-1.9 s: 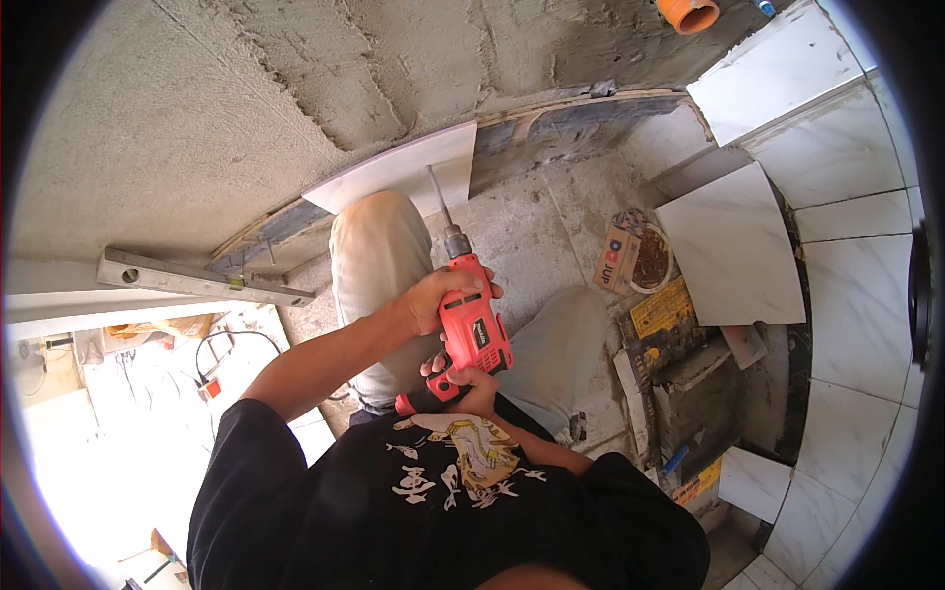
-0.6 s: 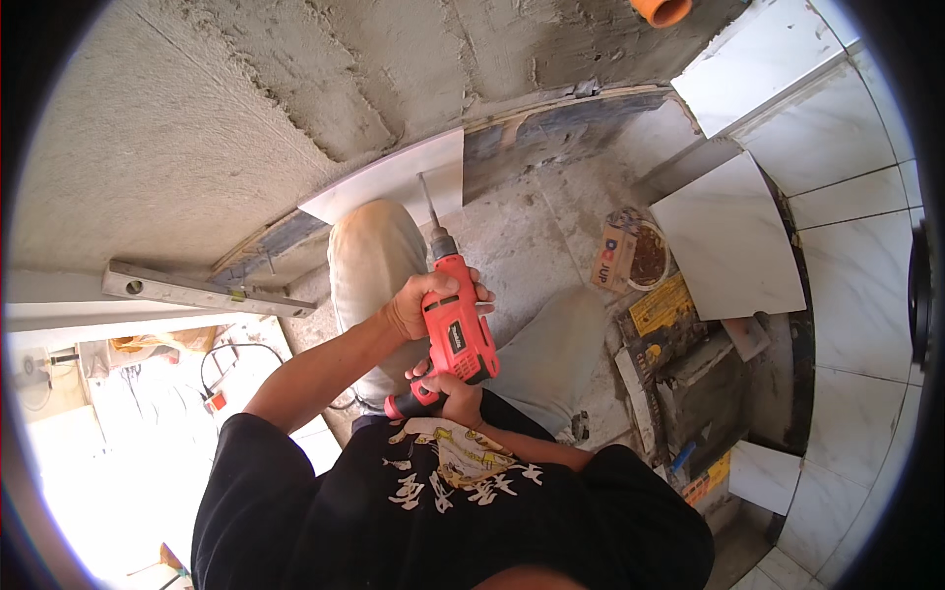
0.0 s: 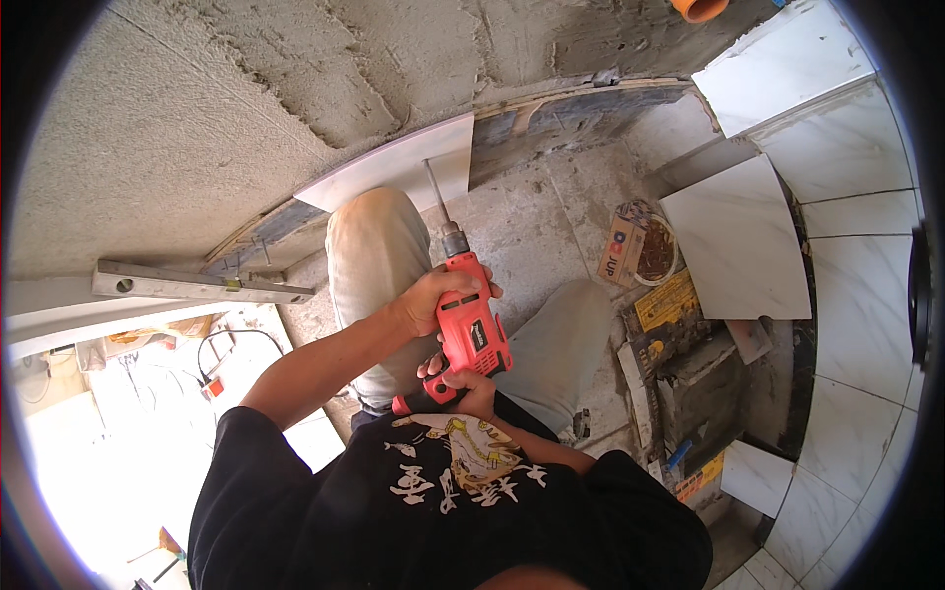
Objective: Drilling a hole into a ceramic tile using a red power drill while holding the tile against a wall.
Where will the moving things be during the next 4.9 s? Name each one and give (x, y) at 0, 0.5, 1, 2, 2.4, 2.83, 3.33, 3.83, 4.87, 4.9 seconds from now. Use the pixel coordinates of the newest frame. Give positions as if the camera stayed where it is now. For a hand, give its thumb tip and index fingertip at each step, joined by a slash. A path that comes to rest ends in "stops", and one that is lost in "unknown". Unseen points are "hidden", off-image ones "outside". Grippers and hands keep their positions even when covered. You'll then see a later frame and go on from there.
left hand: (473, 283)/(488, 275) (474, 277)/(487, 270) (477, 278)/(490, 270) (476, 277)/(488, 273) (473, 267)/(489, 260) (469, 256)/(497, 254) (457, 263)/(490, 260) (467, 265)/(493, 264) (457, 271)/(490, 266) (457, 272)/(491, 267)
right hand: (450, 379)/(440, 342) (454, 371)/(440, 333) (458, 372)/(444, 336) (450, 371)/(439, 335) (453, 364)/(440, 330) (455, 370)/(454, 352) (443, 378)/(451, 364) (453, 381)/(452, 353) (445, 381)/(448, 365) (445, 381)/(448, 365)

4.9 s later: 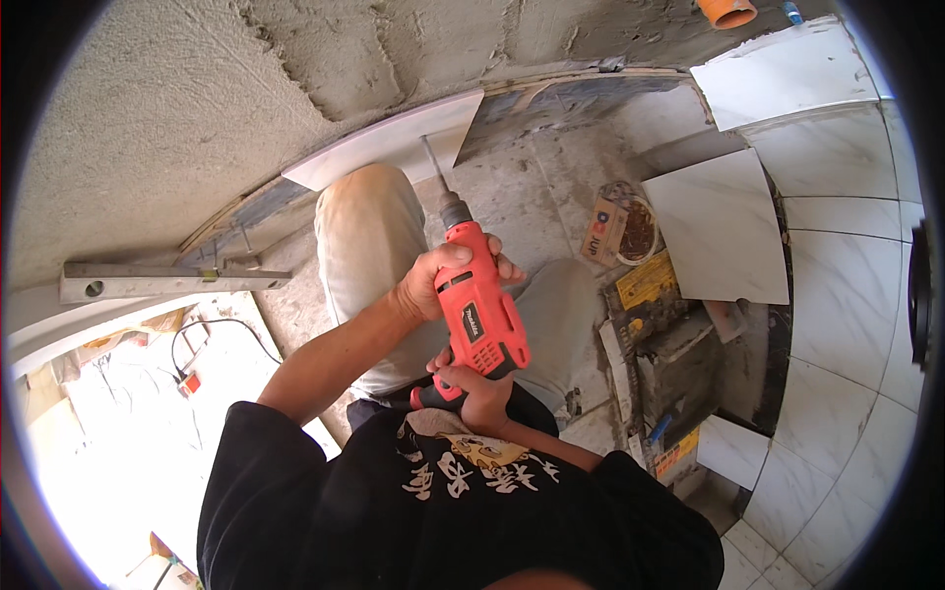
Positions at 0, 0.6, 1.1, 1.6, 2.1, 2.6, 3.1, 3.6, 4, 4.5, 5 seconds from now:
left hand: (460, 256)/(492, 250) (471, 252)/(497, 251) (480, 249)/(496, 248) (462, 250)/(493, 245) (479, 254)/(499, 253) (481, 250)/(493, 249) (462, 245)/(490, 242) (445, 252)/(477, 253) (460, 257)/(491, 255) (477, 253)/(494, 253) (468, 249)/(487, 247)
right hand: (448, 369)/(450, 352) (457, 360)/(457, 343) (466, 356)/(456, 327) (447, 360)/(456, 350) (462, 358)/(458, 340) (464, 352)/(453, 320) (444, 360)/(448, 336) (431, 364)/(438, 358) (448, 363)/(450, 348) (461, 362)/(452, 333) (453, 360)/(446, 330)

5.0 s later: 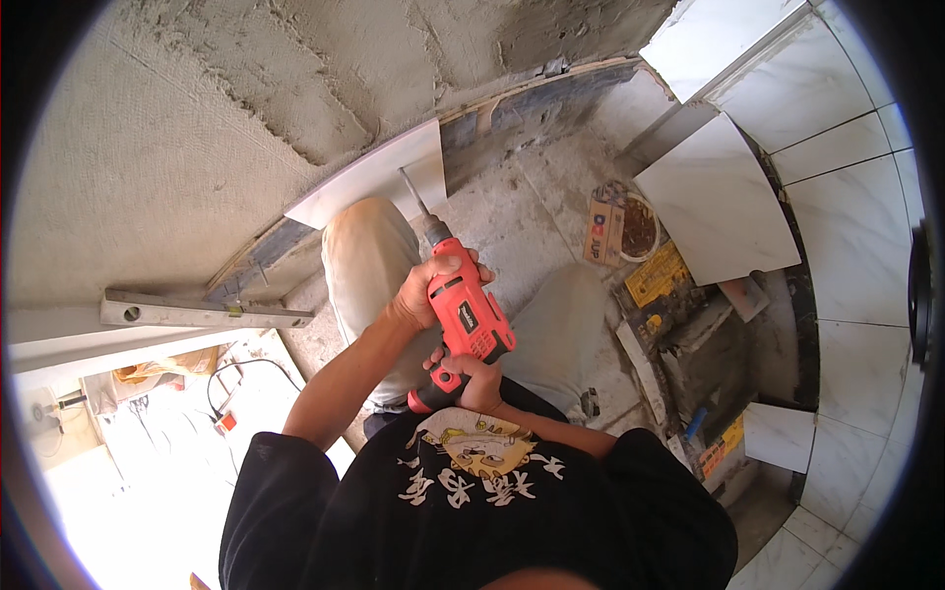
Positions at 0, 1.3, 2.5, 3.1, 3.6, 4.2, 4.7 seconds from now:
left hand: (453, 260)/(474, 257) (434, 264)/(464, 260) (441, 259)/(468, 255) (434, 266)/(466, 258) (452, 263)/(476, 259) (471, 264)/(480, 265) (467, 261)/(479, 262)
right hand: (453, 364)/(445, 338) (436, 371)/(437, 352) (438, 361)/(445, 352) (438, 372)/(440, 354) (452, 365)/(452, 339) (473, 357)/(455, 332) (469, 357)/(451, 331)

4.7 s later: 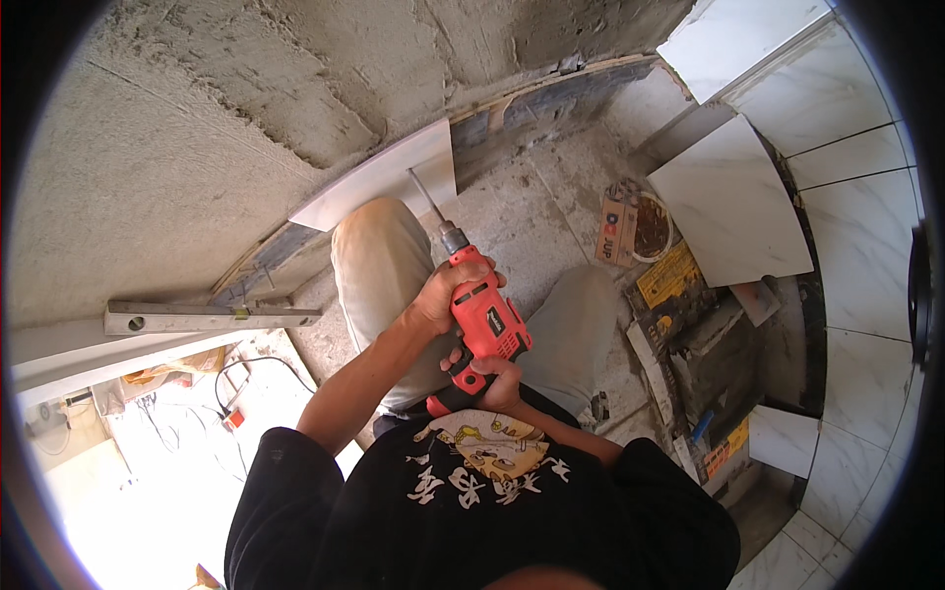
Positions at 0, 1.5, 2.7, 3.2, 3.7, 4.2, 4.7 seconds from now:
red power drill: (486, 316) (517, 327) (499, 336) (528, 343) (551, 352) (553, 354) (525, 334)
white ceramic tile with drilled hole: (385, 178) (385, 178) (389, 194) (415, 226) (429, 256) (431, 264) (394, 194)
left hand: (479, 267)/(491, 266) (433, 218)/(424, 189) (374, 186)/(379, 160) (381, 244)/(368, 234) (410, 308)/(404, 306) (421, 323)/(415, 320) (352, 204)/(341, 193)
right hand: (481, 363)/(462, 336) (490, 381)/(477, 340) (475, 384)/(466, 343) (501, 386)/(490, 348) (532, 402)/(529, 358) (536, 407)/(535, 361) (518, 387)/(507, 344)

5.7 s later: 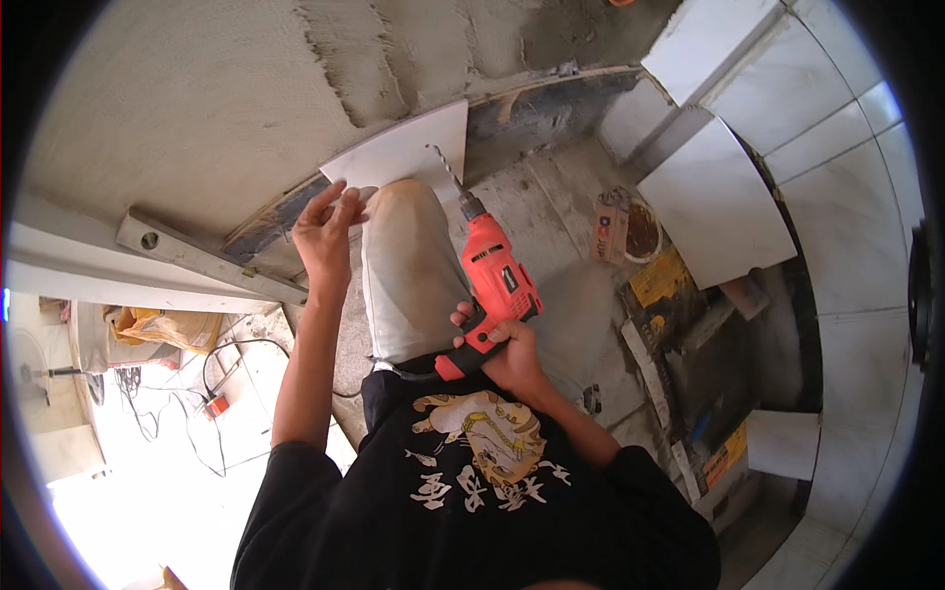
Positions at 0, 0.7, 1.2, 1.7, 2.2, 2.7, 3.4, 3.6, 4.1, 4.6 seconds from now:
left hand: (346, 197)/(339, 180) (460, 245)/(478, 272) (468, 252)/(498, 251) (461, 223)/(499, 232) (472, 228)/(507, 234) (460, 231)/(506, 228) (464, 231)/(510, 237) (460, 236)/(506, 239) (462, 233)/(503, 237) (474, 230)/(505, 241)
right hand: (497, 338)/(476, 298) (476, 324)/(455, 290) (466, 328)/(460, 305) (474, 336)/(467, 304) (469, 339)/(461, 305) (461, 338)/(466, 306) (461, 345)/(462, 311) (459, 337)/(461, 308) (460, 342)/(461, 316) (477, 339)/(469, 310)

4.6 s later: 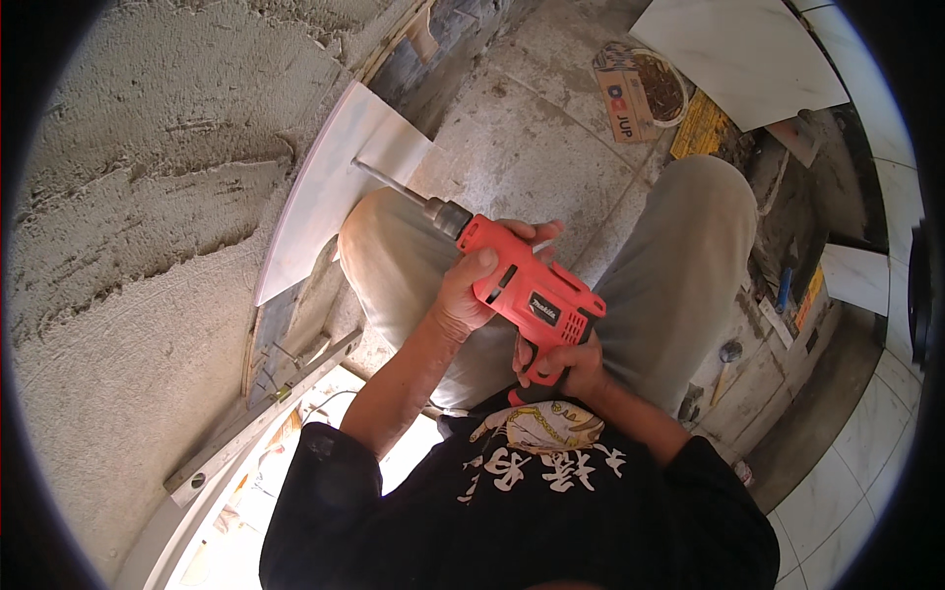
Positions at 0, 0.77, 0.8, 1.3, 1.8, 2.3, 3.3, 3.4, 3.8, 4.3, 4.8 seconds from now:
red power drill: (529, 292) (494, 326) (493, 325) (505, 318) (523, 296) (521, 300) (500, 325) (499, 324) (508, 317) (518, 300) (516, 301)
left hand: (485, 256)/(530, 233) (443, 302)/(491, 279) (436, 307)/(485, 286) (451, 300)/(498, 274) (486, 264)/(523, 242) (483, 270)/(517, 247) (445, 303)/(487, 288) (447, 301)/(488, 283) (457, 295)/(498, 279) (477, 275)/(514, 254) (476, 270)/(511, 256)
right hand: (549, 370)/(525, 335) (499, 400)/(493, 358) (495, 403)/(492, 360) (505, 391)/(500, 361) (540, 376)/(518, 343) (536, 376)/(514, 345) (495, 392)/(492, 369) (496, 390)/(491, 363) (508, 384)/(502, 362) (533, 379)/(514, 350) (518, 372)/(507, 339)

